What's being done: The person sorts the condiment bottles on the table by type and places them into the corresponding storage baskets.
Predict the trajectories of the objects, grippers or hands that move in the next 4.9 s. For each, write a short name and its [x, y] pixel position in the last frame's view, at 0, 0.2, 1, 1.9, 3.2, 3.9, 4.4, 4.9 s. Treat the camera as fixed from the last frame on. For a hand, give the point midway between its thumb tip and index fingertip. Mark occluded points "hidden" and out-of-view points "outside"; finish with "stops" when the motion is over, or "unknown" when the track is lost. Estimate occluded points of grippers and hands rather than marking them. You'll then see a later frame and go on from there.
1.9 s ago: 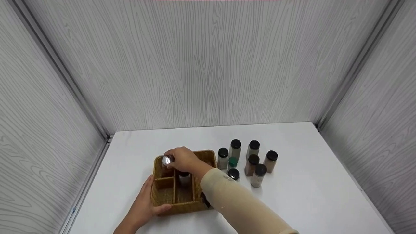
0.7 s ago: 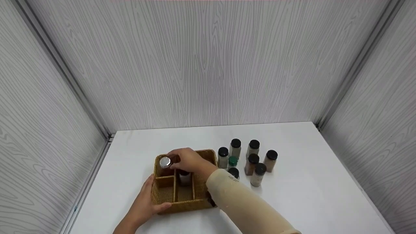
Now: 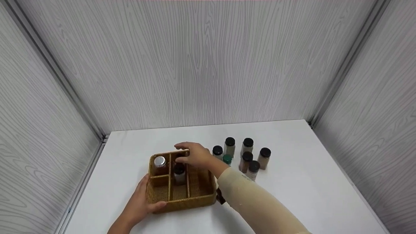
right hand: [173, 150] [177, 149] [202, 149] [220, 166] [220, 169] [220, 164] [221, 158] [218, 156]

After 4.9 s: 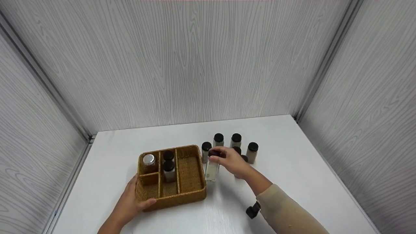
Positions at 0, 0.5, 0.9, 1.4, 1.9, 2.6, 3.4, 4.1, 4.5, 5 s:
black-capped jar of white seasoning: [212, 166] [199, 168] [193, 172] [181, 174] [161, 177] [151, 181] stops
right hand: [206, 152] [193, 156] [185, 160] [174, 165] [157, 169] [144, 173] [143, 175] [144, 175] [144, 175] [148, 174]

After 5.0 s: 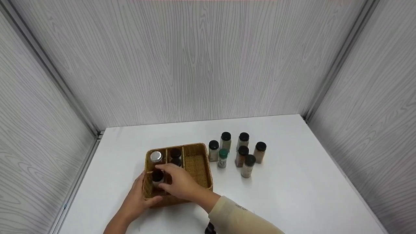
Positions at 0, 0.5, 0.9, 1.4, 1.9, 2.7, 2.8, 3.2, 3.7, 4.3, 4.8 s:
right hand: [155, 171] [172, 162] [189, 159] [215, 155] [236, 152] [242, 157] stops

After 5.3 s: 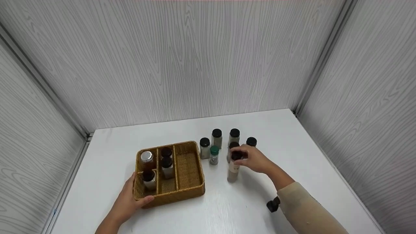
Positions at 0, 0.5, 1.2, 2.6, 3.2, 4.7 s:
black-capped bottle of pinkish seasoning: [234, 166] [221, 165] [204, 163] [169, 177] stops
right hand: [229, 154] [216, 153] [198, 150] [164, 167] [162, 169] [167, 166]

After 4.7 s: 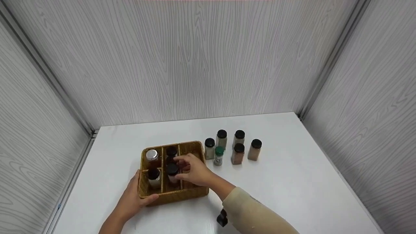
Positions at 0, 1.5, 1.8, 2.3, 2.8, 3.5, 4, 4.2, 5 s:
small green-capped spice bottle: [218, 156] [218, 156] [219, 156] [218, 158] [218, 158] [218, 159] [218, 162] [217, 162] [209, 164]
right hand: [172, 165] [214, 145] [213, 148] [213, 149] [213, 149] [213, 151] [213, 150] [212, 151] [204, 152]

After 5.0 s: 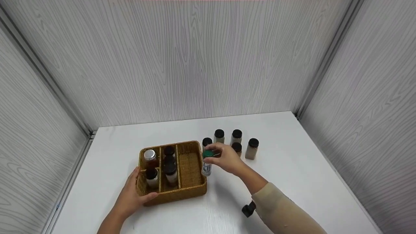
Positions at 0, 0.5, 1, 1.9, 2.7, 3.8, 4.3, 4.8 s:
small green-capped spice bottle: [207, 163] [192, 168] [176, 177] [172, 182] stops
right hand: [201, 152] [185, 156] [170, 167] [165, 180] [166, 181] [183, 172] [203, 161] [228, 144]

